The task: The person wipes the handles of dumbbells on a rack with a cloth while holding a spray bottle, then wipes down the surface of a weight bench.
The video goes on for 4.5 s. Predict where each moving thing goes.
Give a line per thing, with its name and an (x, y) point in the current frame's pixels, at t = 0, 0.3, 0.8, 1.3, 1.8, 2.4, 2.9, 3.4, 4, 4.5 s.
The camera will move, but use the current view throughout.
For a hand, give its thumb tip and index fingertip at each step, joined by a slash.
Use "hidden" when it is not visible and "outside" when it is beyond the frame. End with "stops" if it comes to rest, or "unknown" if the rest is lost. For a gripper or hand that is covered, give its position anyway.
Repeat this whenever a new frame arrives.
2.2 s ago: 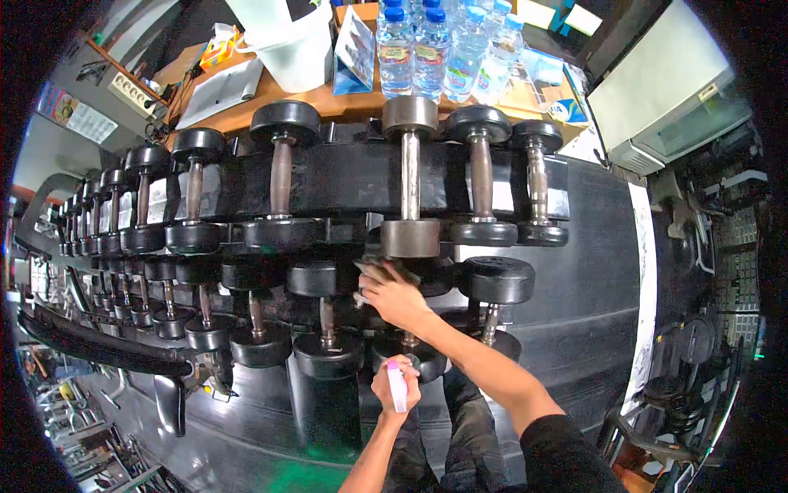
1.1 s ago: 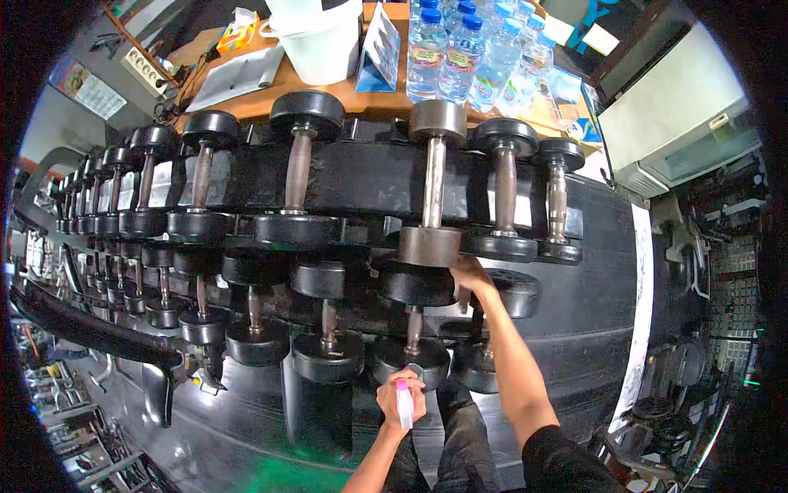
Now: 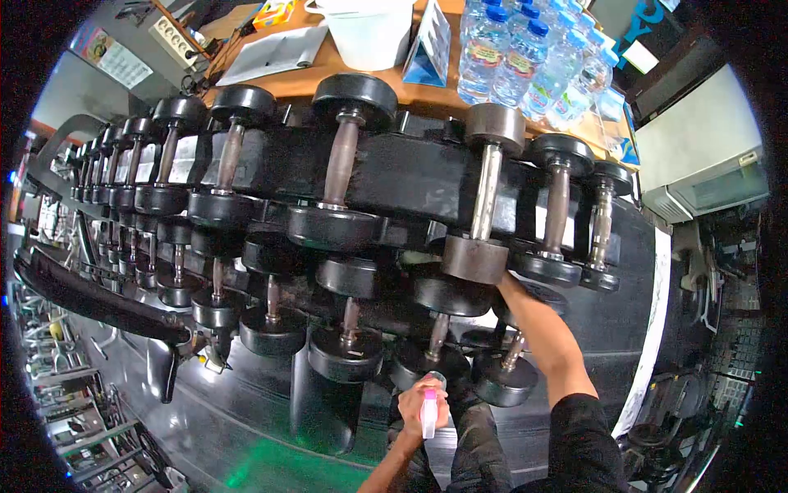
grey cleaning cloth: (420, 258) (430, 268) (450, 289) (475, 315) (460, 318) (401, 306) (508, 330) (451, 309) (430, 306) (428, 336)
spray bottle with pink nozzle: (430, 408) (430, 409) (433, 411) (424, 415) (399, 451) (379, 457) (404, 448) (381, 448) (399, 444) (387, 439)
left hand: (442, 391)/(443, 392) (441, 393)/(439, 389) (449, 391)/(448, 393) (440, 396)/(439, 399) (417, 436)/(414, 437) (397, 437)/(393, 438) (420, 435)/(418, 438) (398, 436)/(394, 438) (415, 431)/(413, 433) (403, 426)/(401, 427)
right hand: (464, 257)/(465, 256) (460, 256)/(463, 254) (463, 271)/(466, 264) (487, 322)/(488, 316) (489, 300)/(480, 287) (433, 299)/(420, 287) (533, 338)/(520, 326) (446, 323)/(437, 312) (435, 328)/(429, 322) (452, 349)/(437, 335)

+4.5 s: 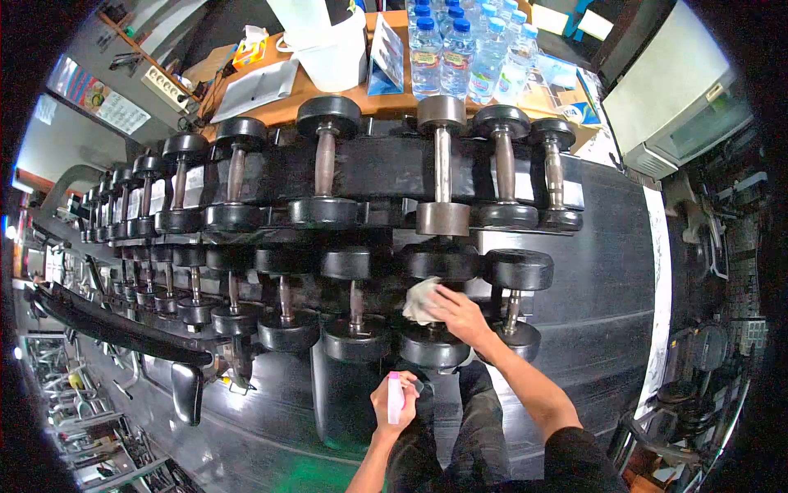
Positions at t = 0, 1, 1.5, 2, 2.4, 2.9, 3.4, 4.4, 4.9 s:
grey cleaning cloth: (422, 302) (391, 318) (441, 333) (454, 322) (406, 321) (426, 345) (468, 337) (408, 357) (428, 356)
spray bottle with pink nozzle: (396, 396) (377, 402) (374, 411) (371, 414) (369, 418) (388, 425) (432, 441) (401, 463) (390, 463)
left hand: (410, 383)/(407, 382) (392, 386)/(391, 387) (388, 395)/(388, 397) (383, 399)/(385, 403) (382, 402)/(383, 404) (401, 409)/(399, 408) (442, 424)/(441, 428) (409, 449)/(409, 452) (398, 450)/(398, 451)
right hand: (446, 311)/(430, 300) (402, 324)/(398, 315) (455, 329)/(450, 324) (455, 328)/(452, 322) (392, 330)/(398, 325) (441, 347)/(439, 339) (480, 330)/(476, 324) (427, 375)/(411, 374) (442, 369)/(433, 356)

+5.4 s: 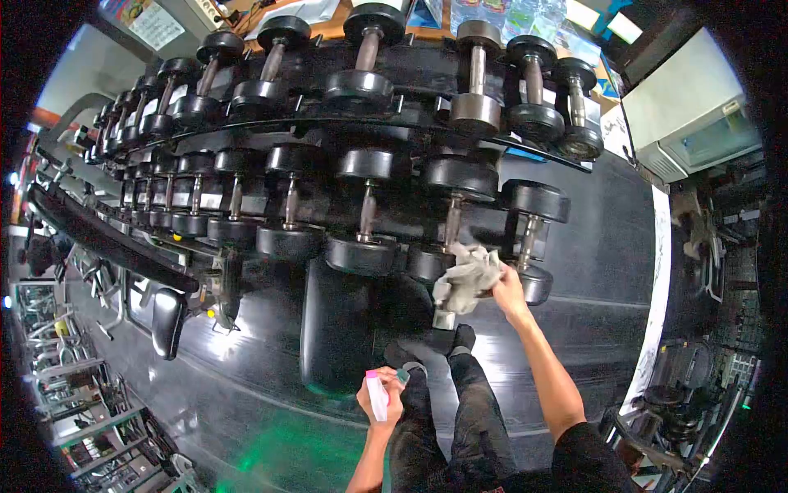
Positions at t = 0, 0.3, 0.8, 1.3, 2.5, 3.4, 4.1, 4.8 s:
grey cleaning cloth: (465, 279) (456, 274) (445, 271) (424, 261) (423, 255) (440, 327) (463, 301) (423, 293)
spray bottle with pink nozzle: (379, 393) (384, 395) (391, 396) (385, 402) (399, 395) (412, 396) (361, 377) (336, 376)
left hand: (395, 377)/(391, 379) (398, 375)/(394, 378) (404, 383)/(401, 379) (401, 386)/(396, 386) (415, 377)/(411, 378) (425, 380)/(422, 382) (381, 366)/(377, 365) (356, 367)/(352, 364)
right hand: (485, 267)/(481, 260) (484, 268)/(476, 266) (465, 290)/(465, 263) (437, 275)/(423, 269) (407, 283)/(403, 279) (462, 310)/(453, 305) (474, 307)/(471, 296) (452, 284)/(448, 275)

